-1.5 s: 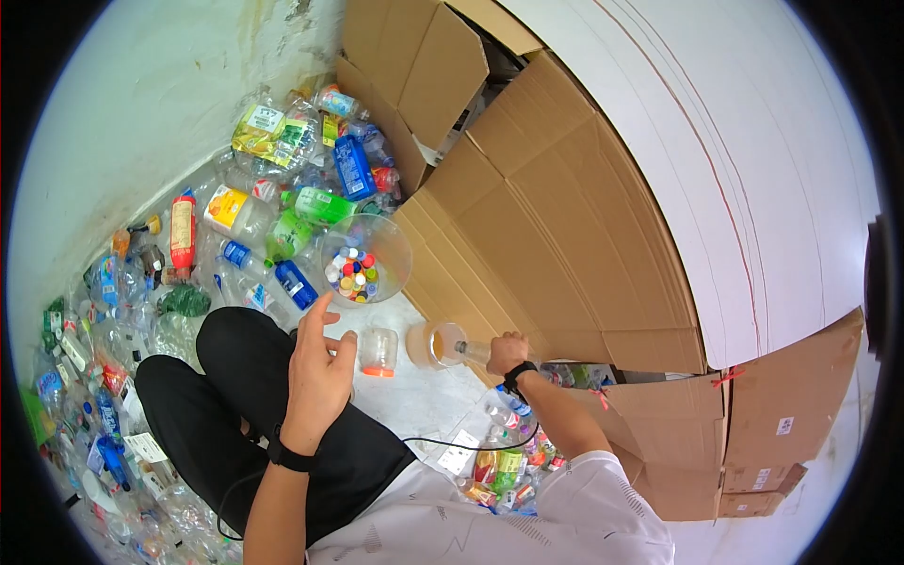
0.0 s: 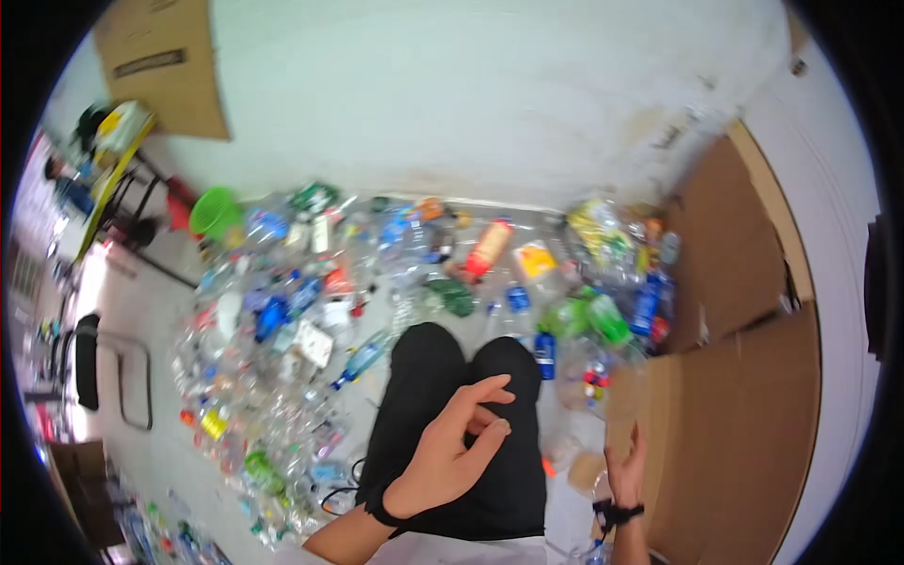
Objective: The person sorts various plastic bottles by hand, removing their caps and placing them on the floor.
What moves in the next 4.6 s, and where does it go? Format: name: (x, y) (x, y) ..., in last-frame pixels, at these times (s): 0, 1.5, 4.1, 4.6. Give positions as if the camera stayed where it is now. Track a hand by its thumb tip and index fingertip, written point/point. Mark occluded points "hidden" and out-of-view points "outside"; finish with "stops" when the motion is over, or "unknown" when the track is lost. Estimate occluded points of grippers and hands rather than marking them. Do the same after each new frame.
clear bottle with white and lavender label: hidden hidden (466, 214) (680, 376)
white bottle cap with printed logo: hidden hidden (453, 176) (693, 340)
left hand: (501, 428)/(504, 379) (282, 406)/(278, 386) (470, 216)/(443, 191) (676, 398)/(684, 323)
right hand: (609, 453)/(639, 426) (587, 511)/(613, 496) (633, 461)/(647, 449) (661, 415)/(693, 382)

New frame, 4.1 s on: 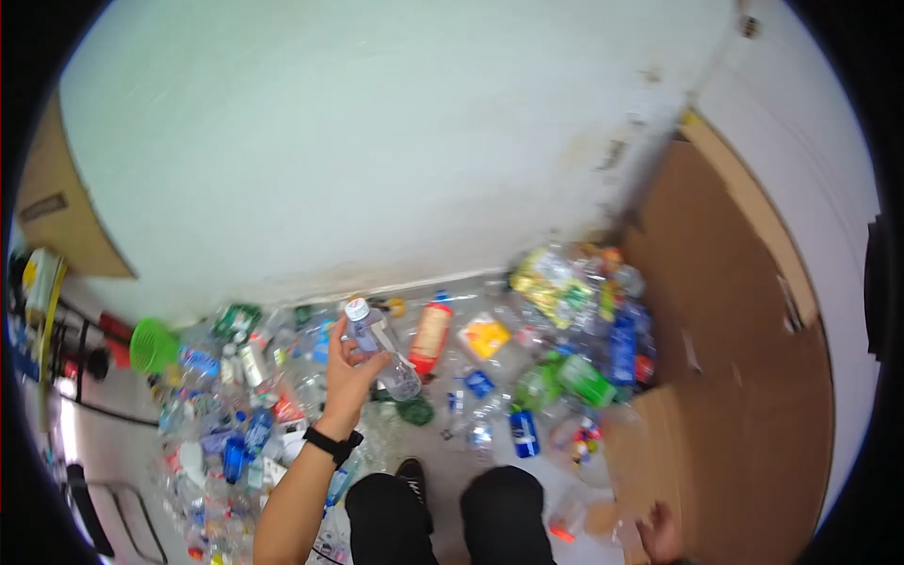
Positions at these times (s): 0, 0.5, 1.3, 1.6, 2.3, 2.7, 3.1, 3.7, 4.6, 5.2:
clear bottle with white and lavender label: (384, 353) (679, 496) (663, 563) outside outside outside (651, 563) (648, 551) stops
white bottle cap with printed logo: (356, 308) (692, 457) hidden hidden hidden hidden hidden hidden hidden hidden
left hand: (389, 359)/(351, 326) (676, 520)/(680, 444) (665, 564)/(685, 542) outside/(674, 541) (652, 551)/(645, 537) (649, 553)/(643, 541) (650, 557)/(646, 546) (658, 538)/(656, 516) (655, 537)/(663, 503) (648, 538)/(655, 504)
right hand: (645, 523)/(658, 504) (661, 538)/(695, 485) outside/(664, 546) outside/(657, 549) outside/(665, 549) outside/(667, 548) outside/(660, 548) outside/(663, 546) (660, 556)/(664, 549) (662, 548)/(665, 543)

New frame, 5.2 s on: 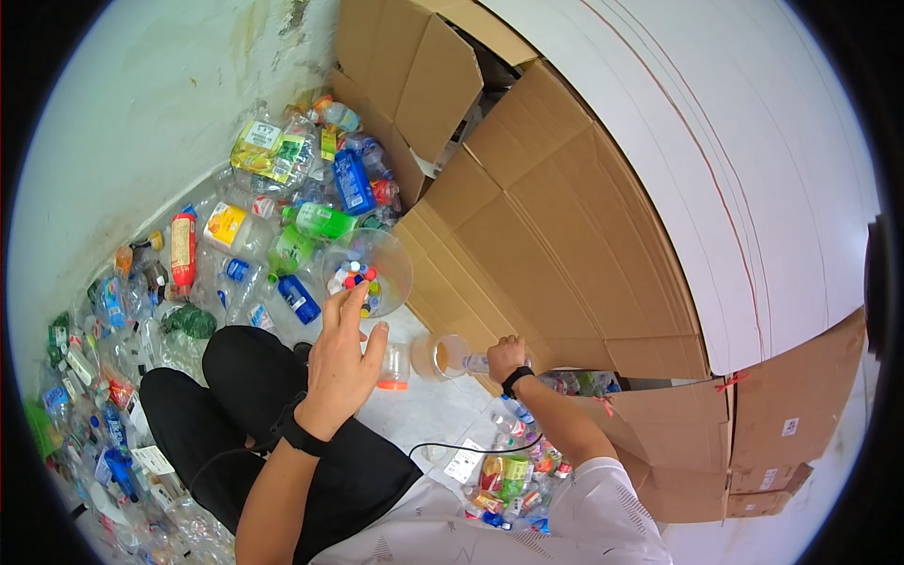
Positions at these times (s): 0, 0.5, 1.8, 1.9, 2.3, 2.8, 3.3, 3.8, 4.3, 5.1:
clear bottle with white and lavender label: (484, 363) (483, 363) (479, 360) (480, 361) (476, 375) (413, 265) hidden hidden hidden hidden
right hand: (498, 363)/(500, 357) (499, 363)/(500, 357) (495, 362)/(496, 355) (496, 365)/(497, 358) (478, 394)/(489, 378) (417, 306)/(434, 275) (412, 331)/(429, 285) (443, 384)/(456, 354) (444, 391)/(456, 363) (451, 406)/(464, 383)

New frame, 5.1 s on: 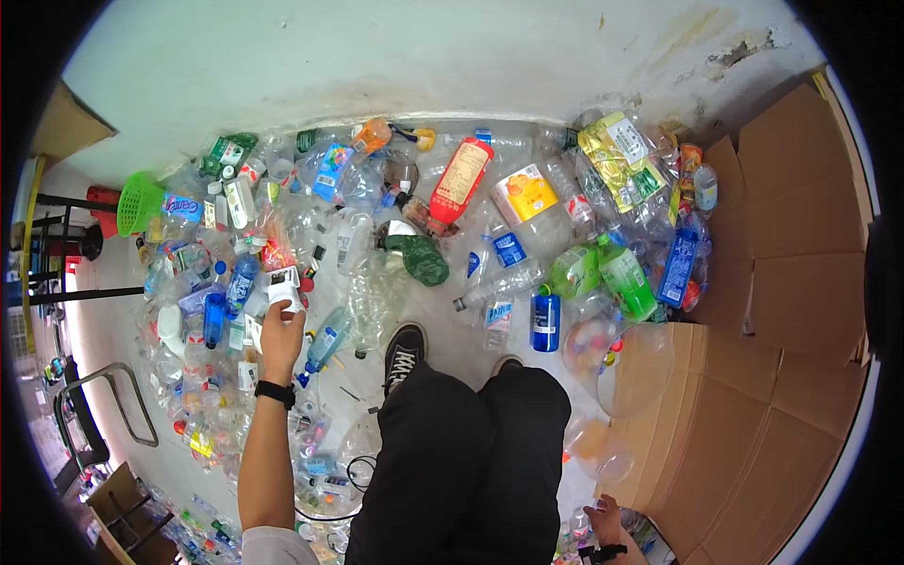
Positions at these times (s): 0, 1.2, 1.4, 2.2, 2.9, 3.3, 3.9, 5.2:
large clear bottle with white label: (347, 243) (347, 243) (344, 231) (544, 254) (712, 517) (648, 546) (619, 530) (624, 535)
plain white bottle cap: hidden hidden hidden (520, 55) (750, 470) hidden hidden hidden
left hand: (300, 312)/(289, 303) (351, 244)/(340, 243) (350, 247)/(342, 247) (454, 254)/(462, 237) (685, 521)/(695, 500) (666, 534)/(682, 512) (640, 524)/(649, 507) (650, 514)/(636, 504)
right hand: (585, 511)/(606, 497) (586, 537)/(601, 524) (588, 527)/(604, 515) (682, 453)/(696, 434) (703, 518)/(703, 508) (656, 532)/(666, 523) (651, 524)/(650, 516) (638, 530)/(646, 530)

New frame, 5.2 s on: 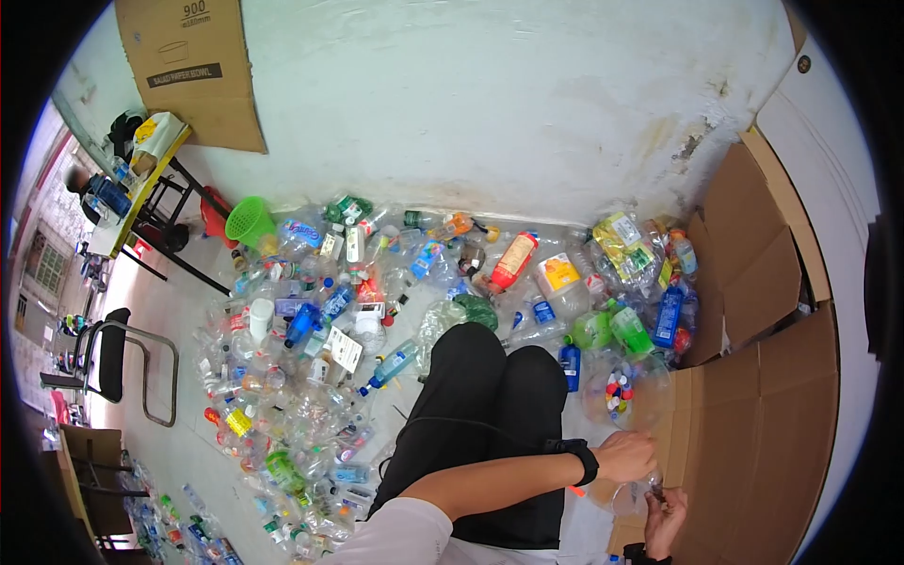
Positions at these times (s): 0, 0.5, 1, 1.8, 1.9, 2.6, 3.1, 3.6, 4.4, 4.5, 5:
large clear bottle with white label: (636, 492) (633, 491) (652, 481) (654, 519) (655, 522) (664, 514) (668, 509) (671, 505) (664, 500) stops
left hand: (654, 458)/(642, 458) (653, 459)/(641, 457) (646, 464)/(640, 459) (667, 429)/(675, 398) (666, 436)/(674, 404) (660, 442)/(667, 413) (657, 442)/(666, 413) (654, 438)/(663, 410) stops
right hand: (650, 499)/(658, 498) (649, 500)/(658, 499) (648, 498)/(658, 495) (645, 536)/(650, 534) (649, 537)/(651, 535) (658, 512)/(658, 514) (660, 506)/(660, 509) (660, 503)/(661, 506) (654, 500)/(655, 502) (652, 501)/(653, 504) (649, 506)/(650, 507)

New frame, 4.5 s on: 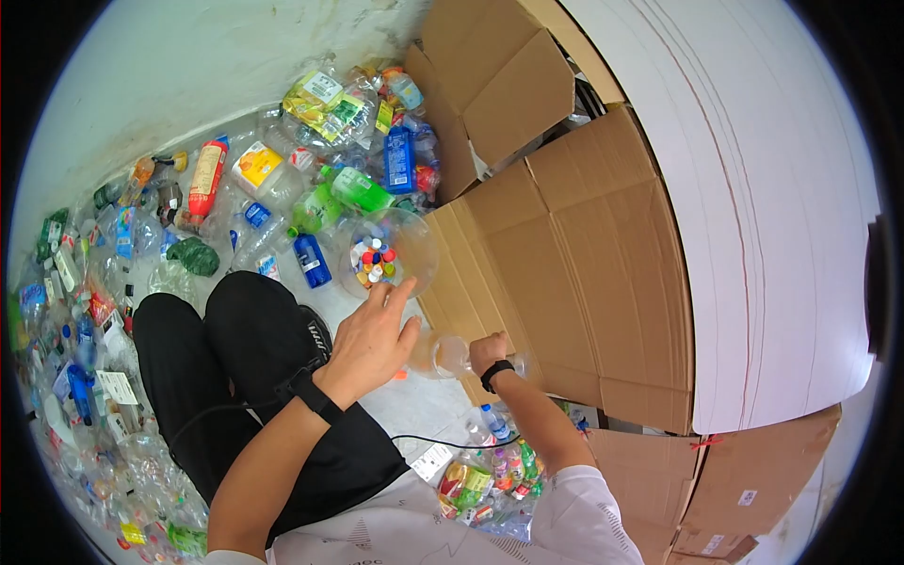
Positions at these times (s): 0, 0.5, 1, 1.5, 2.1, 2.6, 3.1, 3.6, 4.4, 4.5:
large clear bottle with white label: (489, 363) (485, 366) (486, 370) (481, 374) (484, 389) (476, 391) (323, 70) (323, 70) hidden hidden
left hand: (414, 323)/(408, 283) (414, 321)/(410, 282) (415, 325)/(409, 285) (415, 327)/(409, 287) (418, 331)/(414, 291) (421, 339)/(418, 296) (326, 358)/(315, 282) (91, 366)/(71, 324) (124, 214)/(123, 203) (132, 211)/(132, 205)
right hand: (480, 354)/(483, 355) (479, 360)/(482, 359) (483, 362)/(485, 362) (487, 371)/(488, 368) (485, 392)/(492, 388) (468, 385)/(475, 382) (456, 245)/(476, 216) (450, 385)/(459, 370) (457, 417)/(466, 409) (464, 432)/(471, 424)

